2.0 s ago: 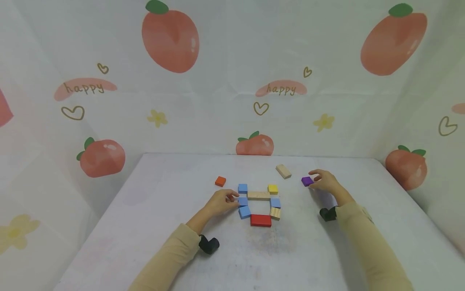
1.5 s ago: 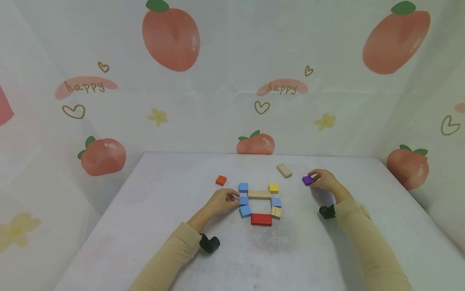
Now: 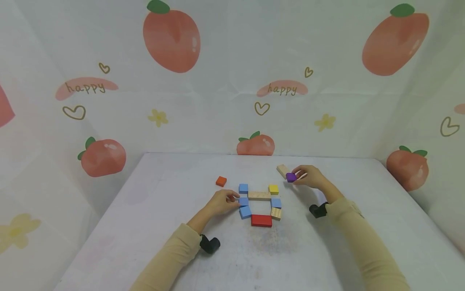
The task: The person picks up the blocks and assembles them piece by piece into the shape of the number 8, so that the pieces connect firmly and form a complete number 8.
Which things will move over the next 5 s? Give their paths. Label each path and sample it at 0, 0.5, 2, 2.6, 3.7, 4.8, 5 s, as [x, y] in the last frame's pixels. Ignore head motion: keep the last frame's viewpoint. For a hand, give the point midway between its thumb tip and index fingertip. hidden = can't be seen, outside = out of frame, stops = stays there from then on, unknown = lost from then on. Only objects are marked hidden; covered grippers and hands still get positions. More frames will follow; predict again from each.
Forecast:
purple square block: [291, 177] [284, 177] [273, 179] stops
left hand: [238, 203] [238, 203] [238, 203] [238, 203] [238, 203] [232, 196] [227, 190]
right hand: [292, 179] [284, 179] [274, 181] stops

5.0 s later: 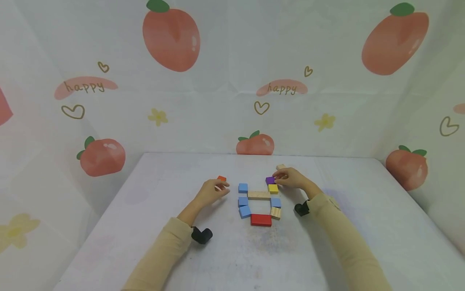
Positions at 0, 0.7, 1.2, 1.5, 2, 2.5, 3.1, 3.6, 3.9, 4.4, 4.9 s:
orange square block: [222, 179] [222, 179] [221, 180] [221, 180] [221, 180] [220, 178] [225, 176] [229, 175] [234, 174] [238, 175] [240, 176]
left hand: [227, 190] [216, 180] [218, 183] [216, 185] [215, 185] [214, 182] [220, 178] [225, 177] [229, 176] [233, 176] [235, 177]

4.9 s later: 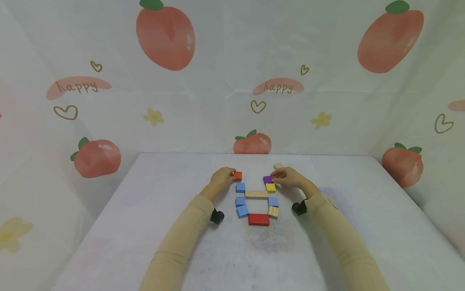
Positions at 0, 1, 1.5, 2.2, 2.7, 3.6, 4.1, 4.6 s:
right hand: [270, 180] [270, 180] [270, 180] [271, 180] [270, 180] [273, 177] [283, 169] [285, 172]

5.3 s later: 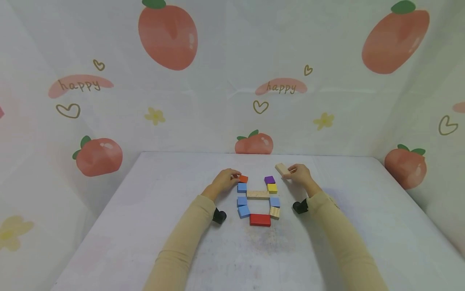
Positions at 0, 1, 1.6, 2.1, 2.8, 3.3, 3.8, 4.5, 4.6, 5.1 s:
short plain wooden rectangular block: [283, 170] [282, 169] [278, 167] [272, 167] [264, 168] [260, 170] [257, 172] stops
right hand: [285, 174] [285, 173] [281, 169] [275, 169] [268, 169] [263, 171] [261, 172] stops

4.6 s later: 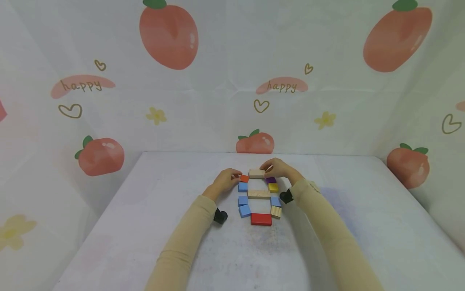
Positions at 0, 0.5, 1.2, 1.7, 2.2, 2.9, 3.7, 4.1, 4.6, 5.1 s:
right hand: [261, 174] [260, 174] [259, 175] [259, 174] [259, 174] [265, 173] [270, 179] [269, 179] [269, 178] [260, 175]

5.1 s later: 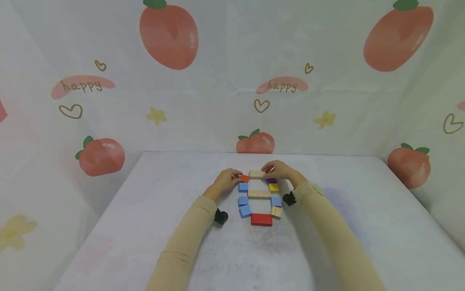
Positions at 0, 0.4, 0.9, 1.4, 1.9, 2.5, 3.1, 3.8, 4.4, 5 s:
right hand: [261, 174] [261, 175] [261, 174] [272, 179] [272, 179] [272, 178] [276, 187] stops

